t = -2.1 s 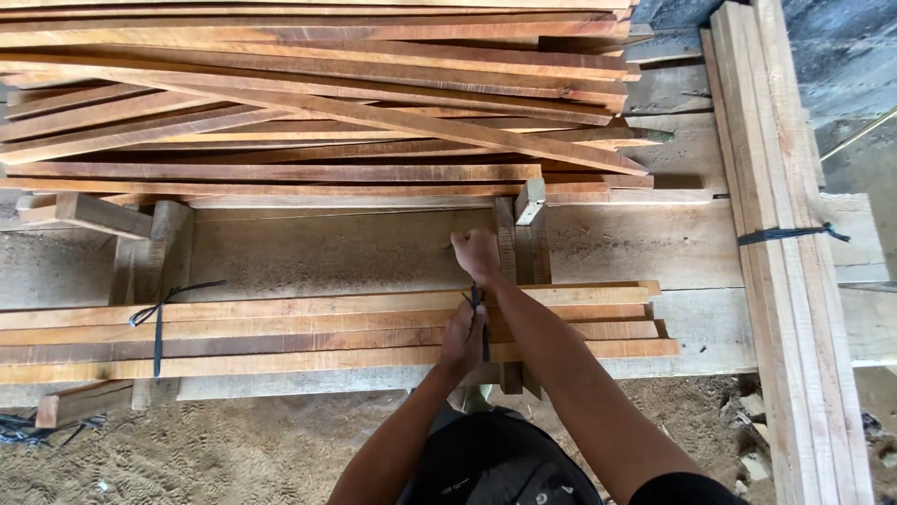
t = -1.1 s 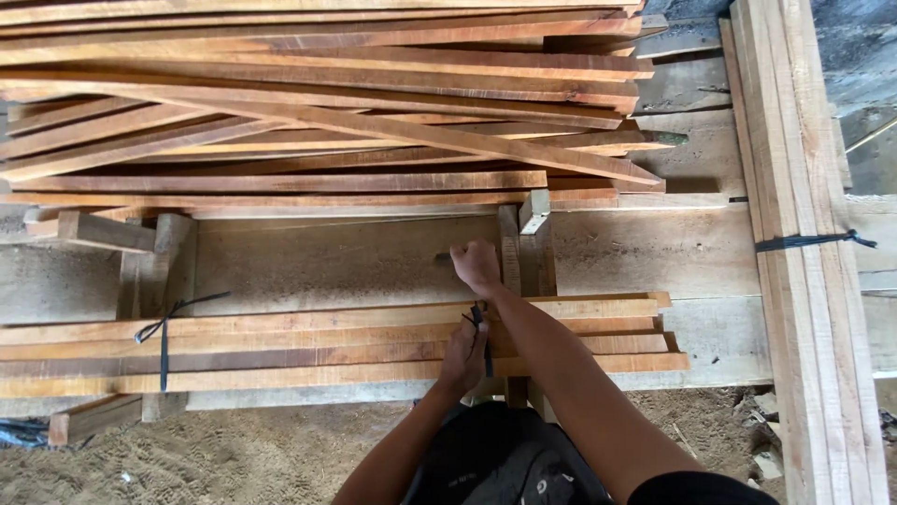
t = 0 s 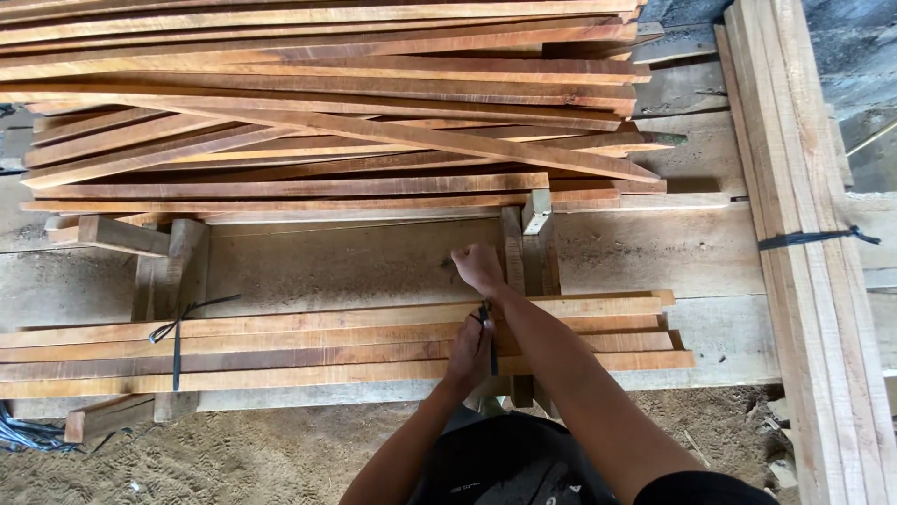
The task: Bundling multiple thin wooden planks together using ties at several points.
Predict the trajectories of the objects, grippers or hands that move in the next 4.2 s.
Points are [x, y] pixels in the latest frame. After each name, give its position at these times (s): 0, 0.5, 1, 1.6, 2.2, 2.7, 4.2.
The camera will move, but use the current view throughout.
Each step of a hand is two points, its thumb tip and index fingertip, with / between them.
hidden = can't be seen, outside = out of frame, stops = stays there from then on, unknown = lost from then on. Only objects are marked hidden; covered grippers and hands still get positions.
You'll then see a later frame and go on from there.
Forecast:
left hand: [488, 319]/[497, 326] [490, 314]/[496, 325] [493, 320]/[500, 331] [485, 317]/[492, 317] [487, 299]/[484, 316] [462, 266]/[474, 287] [495, 296]/[494, 293]
right hand: [457, 254]/[468, 267] [465, 243]/[474, 260] [468, 244]/[478, 263] [454, 250]/[472, 267] [499, 238]/[500, 258] [500, 326]/[483, 313] [511, 288]/[511, 311]

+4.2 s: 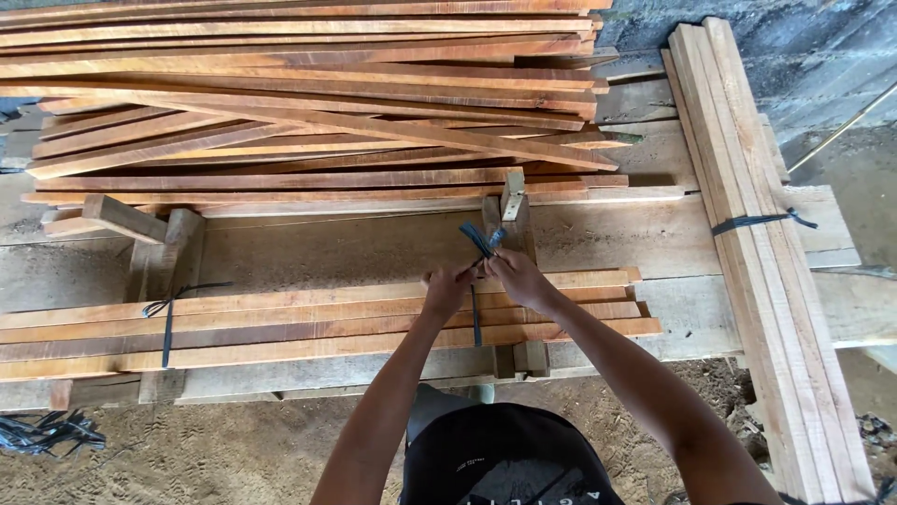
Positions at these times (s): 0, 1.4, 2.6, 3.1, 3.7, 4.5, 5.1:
left hand: [477, 269]/[476, 270] [477, 274]/[467, 281] [468, 286]/[456, 271] [465, 276]/[454, 276] [467, 276]/[450, 276] [464, 282]/[465, 278] [471, 283]/[466, 278]
right hand: [491, 255]/[492, 276] [476, 287]/[468, 267] [477, 277]/[469, 274] [472, 278]/[468, 274] [468, 274]/[467, 277] [478, 281]/[482, 280] [479, 278]/[483, 273]

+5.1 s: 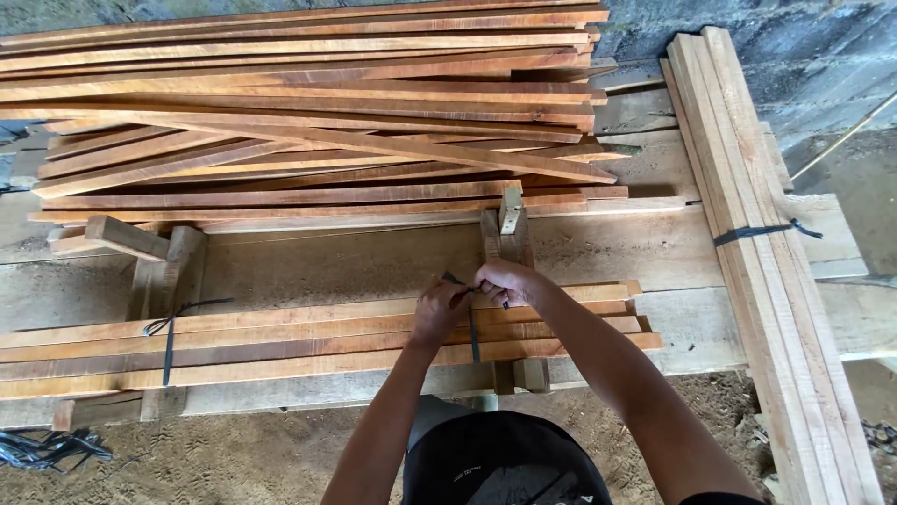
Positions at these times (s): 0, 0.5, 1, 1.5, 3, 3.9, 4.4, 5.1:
tied bundle of reddish-brown wooden planks: [325, 339] [325, 339] [325, 339] [325, 339] [325, 339] [345, 320] [342, 315] [349, 309]
black plastic tie strip: [469, 299] [471, 299] [470, 293] [470, 292] [455, 310] [417, 323] stops
left hand: [469, 294]/[464, 288] [464, 289]/[460, 291] [462, 298]/[455, 302] [468, 293]/[459, 293] [460, 306]/[460, 312] [248, 326]/[238, 293] [254, 329]/[239, 290] [255, 355]/[249, 294]
right hand: [476, 288]/[481, 283] [475, 288]/[481, 282] [471, 271]/[474, 269] [473, 267]/[474, 266] [456, 248]/[461, 250] [443, 299]/[454, 275] [432, 310]/[467, 279] [455, 338]/[442, 281]

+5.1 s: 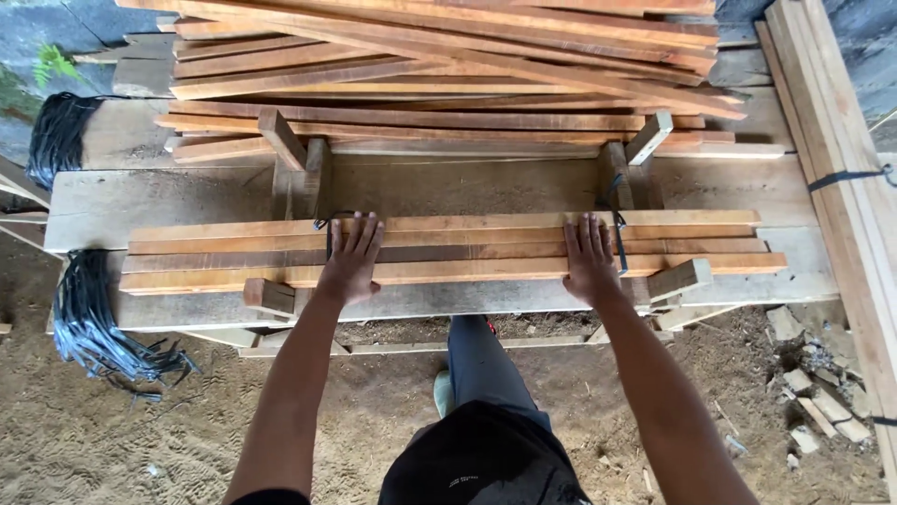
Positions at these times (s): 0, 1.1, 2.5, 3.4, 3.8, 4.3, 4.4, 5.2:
tied bundle of reddish-brown wooden planks: [460, 251] [470, 220] [473, 209] [475, 207] [471, 207] [468, 208] [467, 207] [460, 208]
black plastic tie strip: [619, 236] hidden [641, 198] [640, 195] [635, 190] [632, 189] [632, 188] [642, 193]
left hand: [375, 288]/[382, 224] [368, 244]/[370, 221] [415, 225]/[402, 190] [426, 226]/[424, 189] [359, 226]/[343, 191] [355, 224]/[339, 190] [356, 223]/[340, 190] [456, 221]/[441, 184]
right hand: [568, 278]/[568, 219] [591, 224]/[588, 211] [511, 227]/[521, 186] [503, 221]/[507, 185] [557, 220]/[569, 185] [558, 217]/[568, 184] [557, 217]/[569, 183] [549, 223]/[559, 188]

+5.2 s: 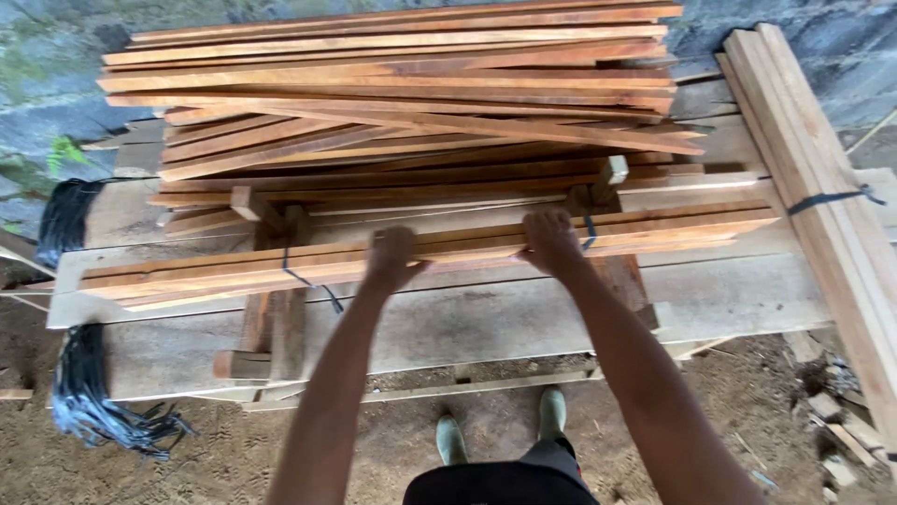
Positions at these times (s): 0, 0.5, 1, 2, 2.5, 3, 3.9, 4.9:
tied bundle of reddish-brown wooden planks: [437, 250] [434, 257] [436, 254] [435, 255] [434, 258] [438, 255] [440, 254] [457, 247]
left hand: [430, 265]/[412, 230] [493, 264]/[492, 229] [498, 263]/[498, 227] [502, 268]/[489, 236] [503, 269]/[492, 234] [455, 265]/[455, 235] [370, 281]/[352, 246] [316, 277]/[300, 244]
right hand: [520, 260]/[527, 225] [533, 261]/[517, 220] [657, 243]/[655, 218] [641, 253]/[650, 223] [548, 261]/[552, 226] [527, 257]/[538, 226] [537, 263]/[555, 226] [364, 271]/[376, 242]

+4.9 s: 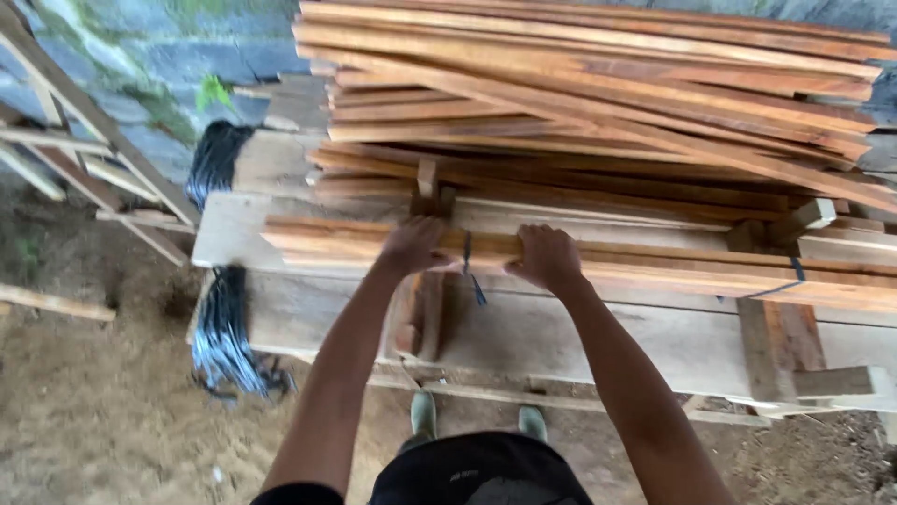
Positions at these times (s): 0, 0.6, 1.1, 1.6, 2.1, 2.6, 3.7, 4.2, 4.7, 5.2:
tied bundle of reddish-brown wooden planks: [617, 265] [616, 278] [613, 278] [595, 264] [597, 260] [608, 260] [603, 262] [609, 264] [626, 270] [604, 267]
black plastic tie strip: [798, 272] [781, 289] [770, 292] [747, 270] [740, 260] [759, 263] [753, 266] [779, 274] [815, 283] [798, 283]
left hand: [450, 261]/[442, 225] [423, 269]/[406, 234] [389, 264]/[379, 230] [378, 247]/[371, 226] [262, 227]/[291, 226] [271, 232]/[301, 227] [327, 219]/[324, 221] [397, 226]/[390, 230] [422, 234]/[395, 234] [522, 277]/[515, 236]
right hand: [510, 268]/[526, 240] [517, 282]/[537, 253] [513, 279]/[534, 251] [434, 264]/[444, 228] [419, 259]/[427, 224] [409, 262]/[421, 228] [393, 260]/[421, 231] [431, 259]/[437, 227] [595, 285]/[611, 254] [581, 283]/[592, 247]

